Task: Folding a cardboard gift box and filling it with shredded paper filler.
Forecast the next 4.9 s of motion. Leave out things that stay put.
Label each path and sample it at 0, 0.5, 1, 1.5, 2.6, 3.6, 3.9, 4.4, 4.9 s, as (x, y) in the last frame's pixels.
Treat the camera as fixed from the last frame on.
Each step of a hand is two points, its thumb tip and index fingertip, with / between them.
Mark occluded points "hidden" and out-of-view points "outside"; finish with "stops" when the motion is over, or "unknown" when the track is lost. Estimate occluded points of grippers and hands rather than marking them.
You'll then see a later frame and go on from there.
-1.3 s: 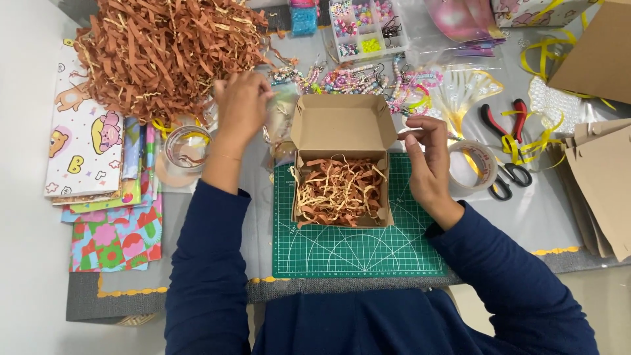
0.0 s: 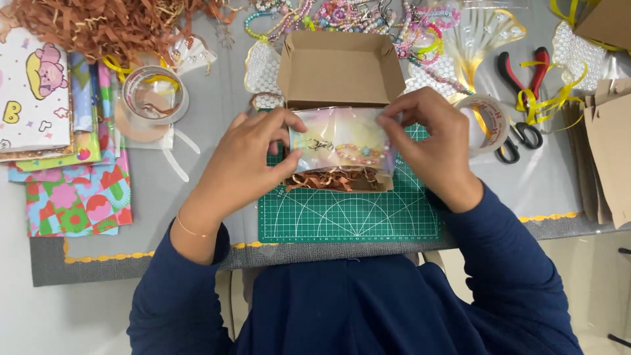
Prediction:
brown cardboard gift box with hinged lid: (340, 110) (340, 110) (340, 110) (341, 112) (341, 112) (345, 147) (342, 138) (343, 141) (345, 148)
pastel plastic packet with beaded charm: (342, 140) (336, 131) (334, 133) (338, 154) stops
left hand: (298, 154)/(300, 135) (305, 140)/(302, 138) (304, 130)/(297, 136) (281, 100)/(281, 88) (329, 155)/(340, 130) (274, 146)/(282, 108) (271, 121)/(271, 81) (275, 116)/(287, 95) (270, 146)/(289, 103)
right hand: (382, 117)/(389, 115) (366, 133)/(377, 140) (378, 133)/(385, 142) (416, 81)/(401, 85) (405, 108)/(403, 86) (403, 144)/(393, 115) (407, 122)/(407, 104) (405, 127)/(404, 107) (412, 142)/(404, 115)

